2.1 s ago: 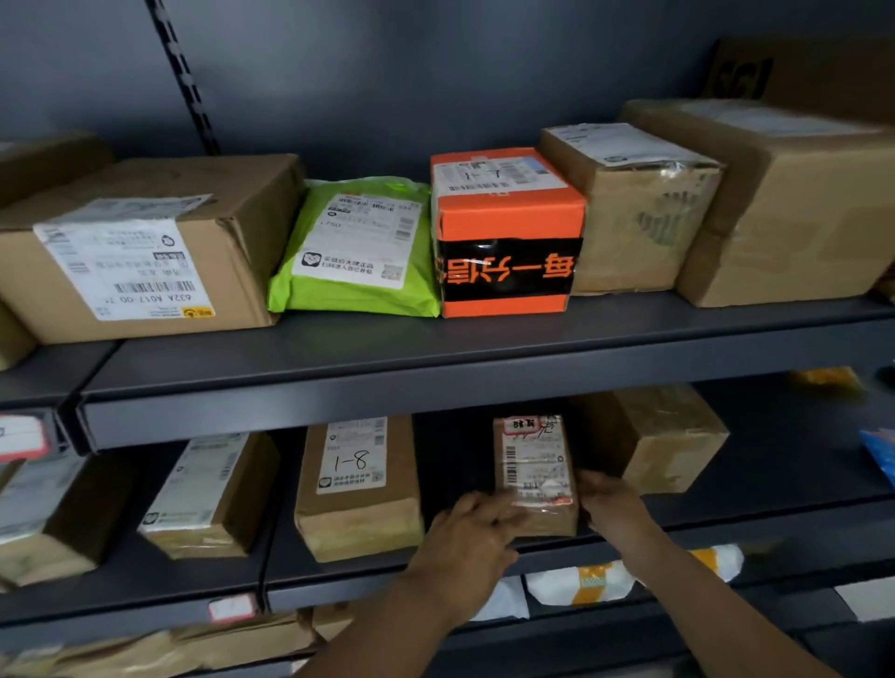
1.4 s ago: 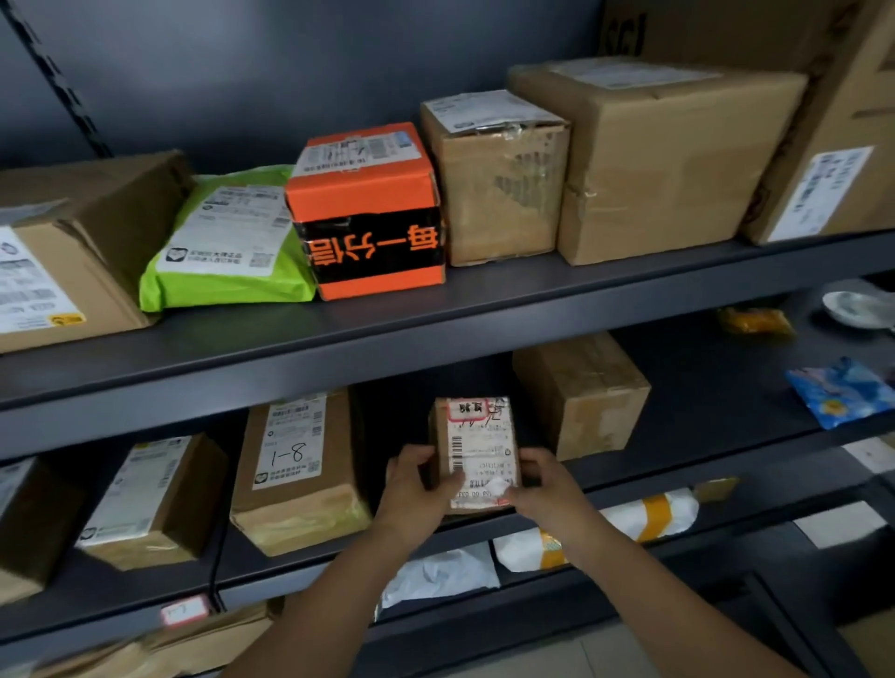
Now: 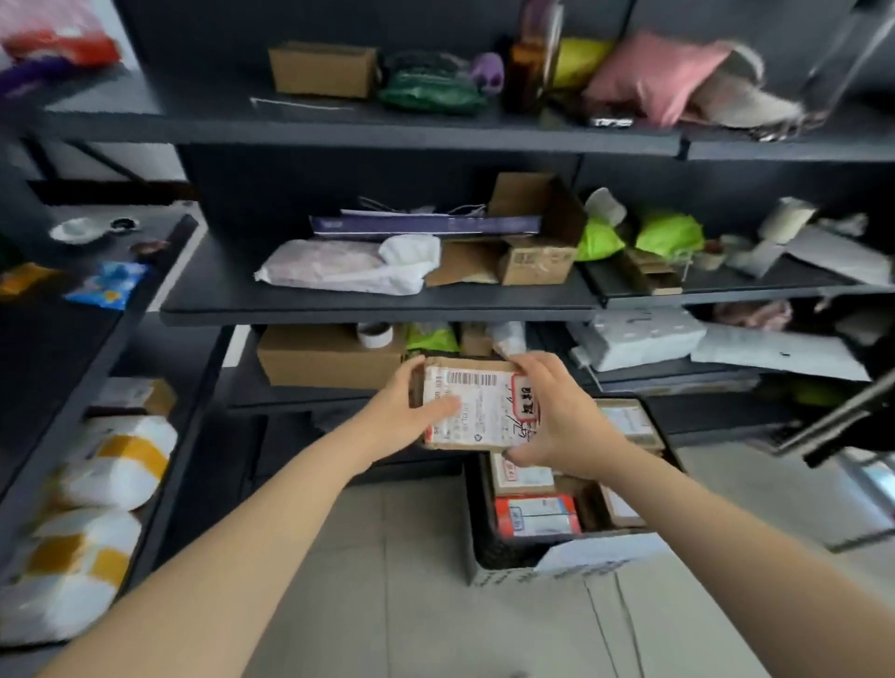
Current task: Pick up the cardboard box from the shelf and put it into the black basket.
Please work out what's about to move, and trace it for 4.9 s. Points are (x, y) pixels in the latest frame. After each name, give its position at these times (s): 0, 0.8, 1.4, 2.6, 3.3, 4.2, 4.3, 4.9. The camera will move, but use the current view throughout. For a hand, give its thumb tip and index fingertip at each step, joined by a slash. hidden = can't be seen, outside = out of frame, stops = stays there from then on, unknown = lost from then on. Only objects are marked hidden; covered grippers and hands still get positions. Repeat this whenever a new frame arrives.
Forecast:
small taped cardboard box with red sticker: (475, 405) (613, 421) (566, 446) (555, 473) (562, 449) hidden hidden hidden
left hand: (458, 400)/(427, 354) (544, 422)/(539, 406) (524, 466)/(532, 442) (510, 465)/(522, 443) (481, 423)/(476, 394) outside outside outside
right hand: (503, 452)/(508, 356) (611, 426)/(650, 411) (564, 448)/(594, 431) (558, 478)/(577, 462) (558, 428)/(557, 405) (51, 415)/(3, 368) outside outside

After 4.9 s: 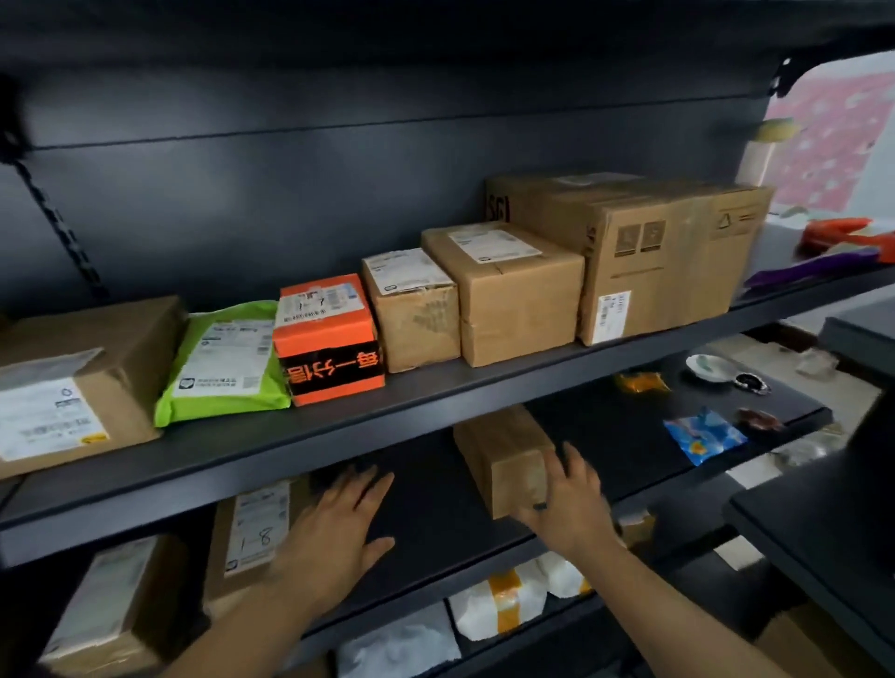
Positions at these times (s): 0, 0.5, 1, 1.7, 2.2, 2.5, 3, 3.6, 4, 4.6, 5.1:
larger flat cardboard box with red sticker: (505, 457) (507, 454) (441, 494) (438, 501) (464, 526) (451, 574) outside hidden hidden hidden hidden
left hand: (399, 530)/(394, 459) (392, 545)/(376, 490) (427, 525)/(406, 489) (422, 527)/(403, 519) (442, 554)/(426, 545) (430, 592)/(419, 545) outside/(633, 667) unknown
right hand: (507, 499)/(547, 436) (481, 469)/(527, 424) (453, 494)/(461, 444) (463, 504)/(473, 489) (484, 544)/(500, 530) (485, 605)/(509, 585) outside unknown

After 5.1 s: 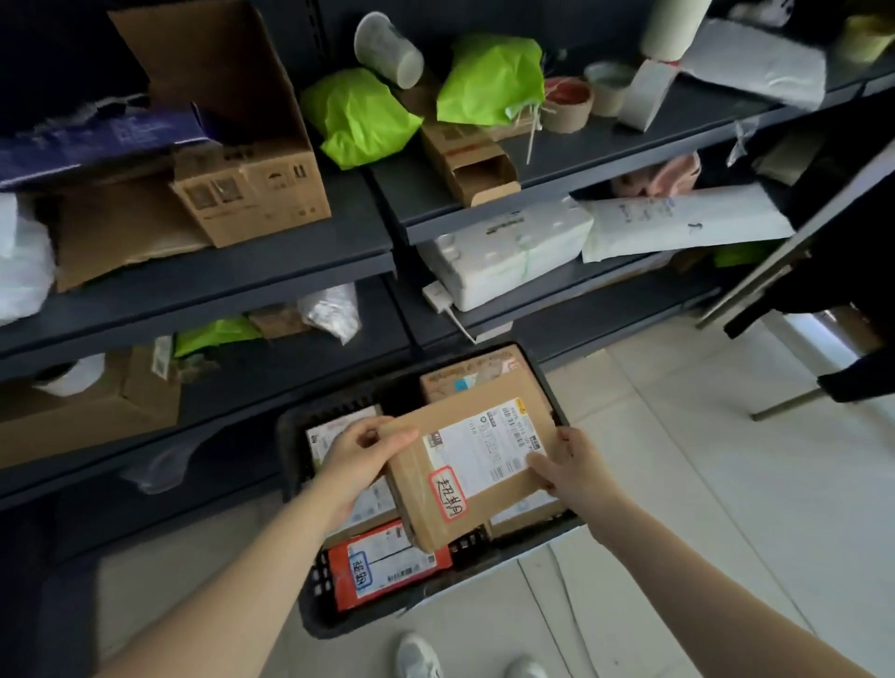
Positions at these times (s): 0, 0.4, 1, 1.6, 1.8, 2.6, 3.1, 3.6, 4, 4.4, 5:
larger flat cardboard box with red sticker: (473, 459) (546, 484) (541, 476) (466, 582) hidden hidden hidden hidden hidden hidden hidden
left hand: (418, 427)/(401, 420) (493, 461)/(473, 451) (488, 523)/(477, 477) outside unknown
right hand: (526, 455)/(554, 429) (585, 493)/(598, 478) (597, 492)/(595, 473) (121, 513)/(113, 422) outside unknown

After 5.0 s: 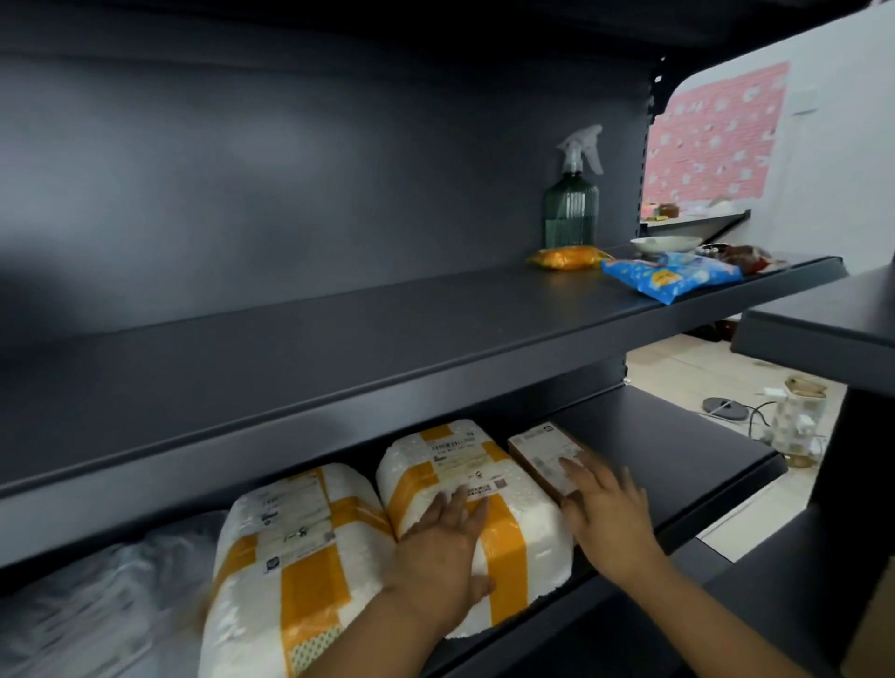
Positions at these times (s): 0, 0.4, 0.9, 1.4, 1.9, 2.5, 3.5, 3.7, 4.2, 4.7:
left hand: (498, 563)/(489, 477) (291, 574)/(311, 531) outside outside outside outside unknown
right hand: (558, 488)/(560, 455) (283, 643)/(274, 556) outside/(256, 671) outside outside outside unknown

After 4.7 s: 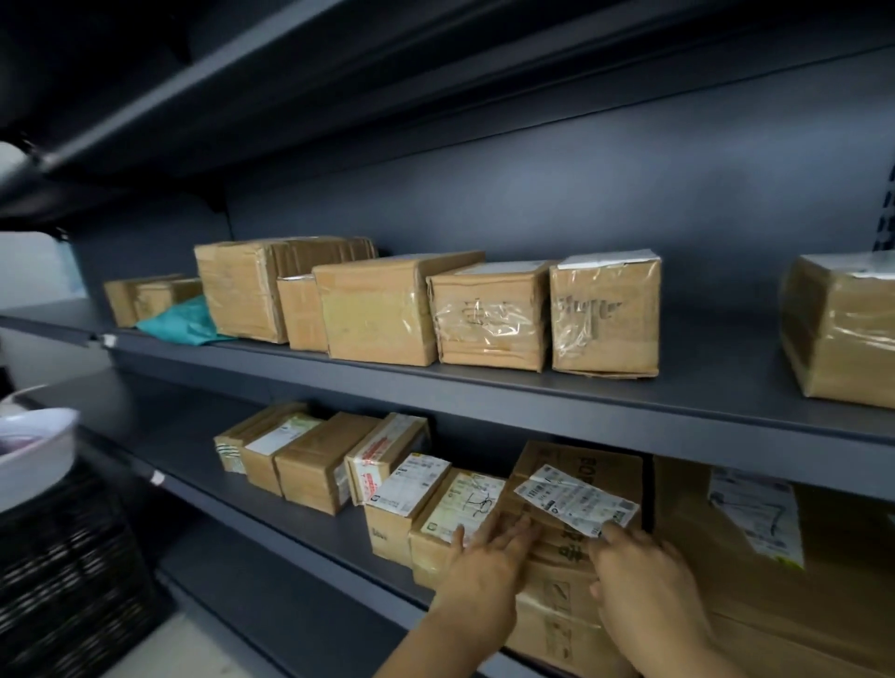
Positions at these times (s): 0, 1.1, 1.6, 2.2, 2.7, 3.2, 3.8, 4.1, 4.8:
cardboard box with blue sticker and red-white tape: (383, 450) (383, 450) (374, 455) (375, 472) (339, 470) (347, 475) (346, 484) (350, 487) (274, 488)
left hand: (500, 571)/(534, 509) (348, 483)/(374, 457) (318, 467)/(330, 441) (312, 472)/(322, 440) (288, 466)/(303, 445) (282, 481)/(299, 461) (334, 481)/(330, 488) (338, 486)/(331, 487) (221, 500)/(249, 484)
right hand: (593, 561)/(573, 538) (366, 527)/(378, 474) (332, 451)/(365, 421) (345, 447)/(377, 433) (288, 531)/(322, 483) (307, 563)/(309, 507) (335, 512)/(362, 469) (336, 508)/(342, 470) (278, 515)/(337, 469)

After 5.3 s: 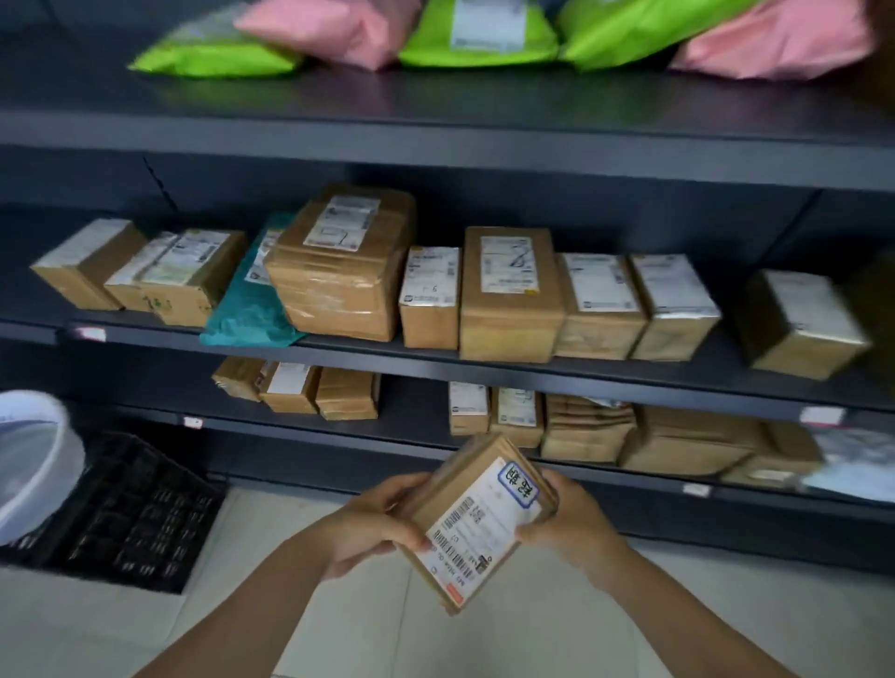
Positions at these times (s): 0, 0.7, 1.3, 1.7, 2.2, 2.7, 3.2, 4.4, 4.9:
cardboard box with blue sticker and red-white tape: (475, 520) hidden hidden hidden hidden outside outside hidden hidden

